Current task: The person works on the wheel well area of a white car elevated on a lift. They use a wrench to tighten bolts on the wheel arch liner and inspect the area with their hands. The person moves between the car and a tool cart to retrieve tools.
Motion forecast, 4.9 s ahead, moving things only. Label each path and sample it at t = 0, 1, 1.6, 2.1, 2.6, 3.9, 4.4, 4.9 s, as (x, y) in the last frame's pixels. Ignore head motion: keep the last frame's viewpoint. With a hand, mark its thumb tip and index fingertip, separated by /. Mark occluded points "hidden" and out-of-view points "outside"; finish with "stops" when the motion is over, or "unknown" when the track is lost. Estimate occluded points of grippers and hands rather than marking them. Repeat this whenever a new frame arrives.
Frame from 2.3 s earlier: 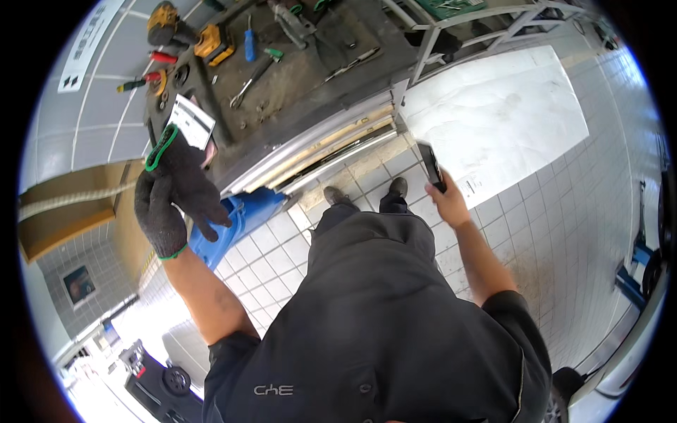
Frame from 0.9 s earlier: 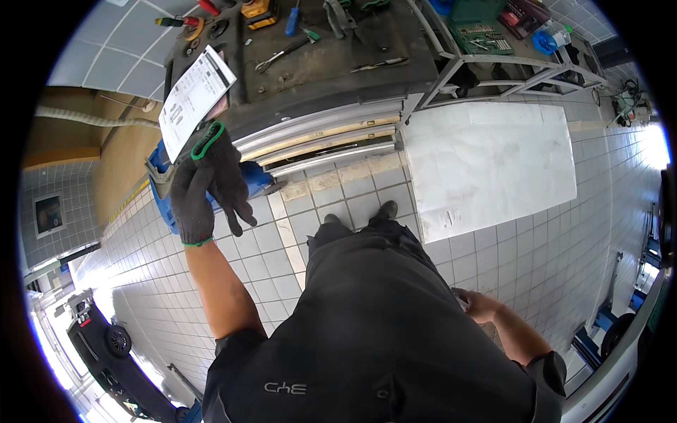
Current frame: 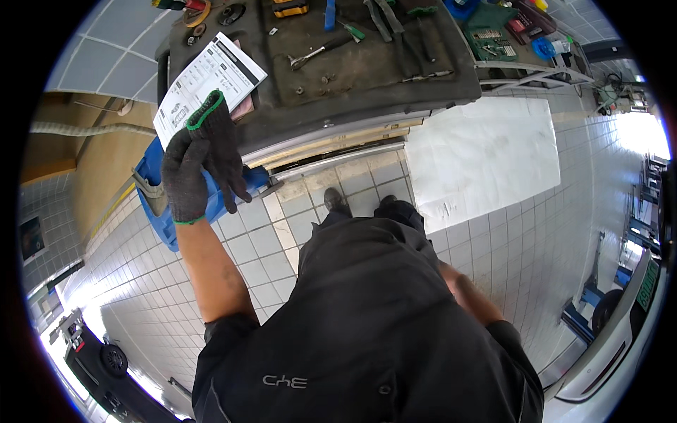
gray work glove with green cuff: (222, 143) (212, 130) (263, 125) (427, 148) (418, 148) (453, 175) hidden hidden
left hand: (198, 144)/(201, 132) (189, 133)/(192, 123) (244, 123)/(246, 111) (424, 175)/(432, 158) (424, 164)/(412, 160) (417, 232)/(409, 223) (317, 75)/(311, 65) (297, 39)/(294, 24)
right hand: (421, 271)/(417, 263) (424, 276)/(420, 255) (423, 255)/(424, 251) (432, 141)/(433, 148) (430, 169)/(422, 170) (446, 161)/(454, 134) (441, 246)/(447, 222) (444, 273)/(438, 271)

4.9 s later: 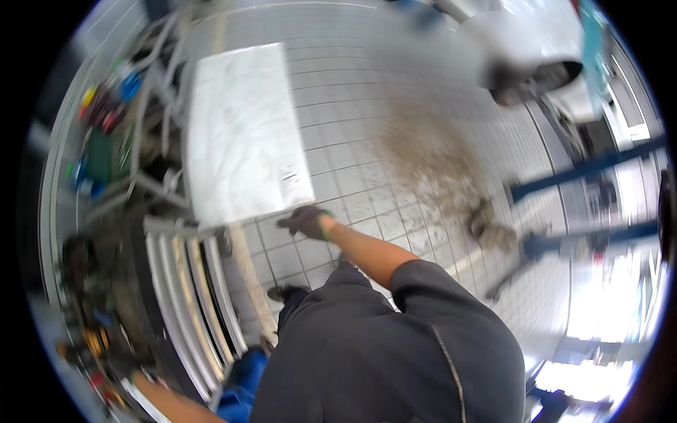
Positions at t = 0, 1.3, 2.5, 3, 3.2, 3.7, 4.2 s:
small metal screw: hidden hidden (516, 77) (519, 64) (520, 64) hidden hidden
left hand: (115, 330)/(107, 328) (511, 171)/(504, 172) (510, 93)/(503, 87) (518, 119)/(511, 116) (519, 134)/(513, 133) (516, 130)/(509, 129) (510, 135)/(501, 134)
right hand: (289, 225)/(295, 226) (512, 173)/(508, 170) (519, 81)/(512, 79) (521, 66)/(516, 63) (523, 66)/(517, 63) (522, 66)/(517, 65) (509, 65)/(505, 62)

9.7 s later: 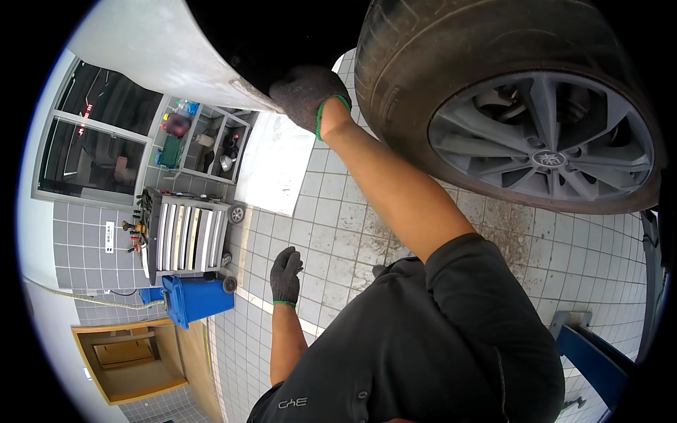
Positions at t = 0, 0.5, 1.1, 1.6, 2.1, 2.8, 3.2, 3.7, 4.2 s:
left hand: (297, 255)/(295, 249) (298, 254)/(296, 249) (296, 255)/(294, 250) (293, 241)/(286, 232) (277, 125)/(233, 105) (290, 98)/(222, 91) (287, 104)/(219, 96) (293, 124)/(268, 118) (356, 117)/(307, 88)
right hand: (281, 92)/(287, 95) (281, 93)/(287, 92) (282, 94)/(287, 95) (298, 102)/(291, 99) (291, 92)/(292, 92) (295, 104)/(299, 95) (314, 90)/(315, 78) (306, 81)/(307, 69) (316, 93)/(317, 83)

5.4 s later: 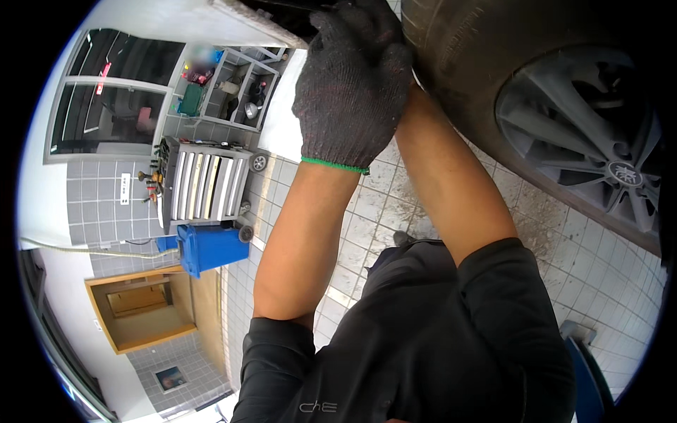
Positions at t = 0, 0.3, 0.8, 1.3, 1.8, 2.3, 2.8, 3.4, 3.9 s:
small metal screw: hidden (315, 9) (307, 21) (302, 23) (329, 11) (318, 9) (306, 8) hidden hidden
left hand: (413, 54)/(366, 31) (394, 57)/(369, 27) (349, 74)/(334, 43) (348, 62)/(327, 32) (394, 63)/(339, 29) (416, 58)/(382, 3) (371, 85)/(340, 40) (365, 77)/(336, 32) (349, 81)/(359, 42)
right hand: (330, 11)/outside (314, 16)/outside (306, 30)/(316, 18) (307, 23)/(316, 8) (332, 13)/(334, 10) (347, 33)/(345, 1) (312, 18)/(314, 4) (306, 26)/(304, 11) (299, 14)/(303, 9)

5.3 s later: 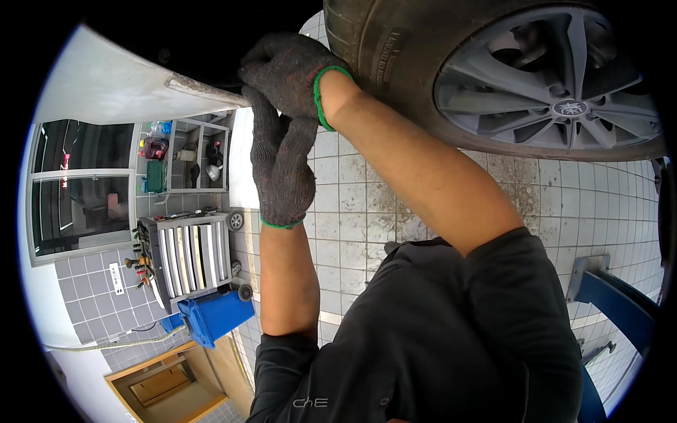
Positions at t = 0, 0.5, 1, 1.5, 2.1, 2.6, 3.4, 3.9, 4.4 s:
left hand: (308, 123)/(287, 82) (311, 124)/(264, 86) (276, 114)/(238, 117) (268, 80)/(191, 105) (276, 82)/(192, 107) (271, 80)/(191, 105) (267, 84)/(194, 109) (271, 91)/(196, 108) (271, 94)/(197, 110)
right hand: (250, 75)/(250, 69) (248, 76)/(255, 69) (260, 77)/(254, 75) (276, 77)/(273, 75) (260, 73)/(258, 71) (254, 75)/(254, 70) (244, 82)/(252, 73) (248, 82)/(250, 68) (246, 86)/(245, 79)

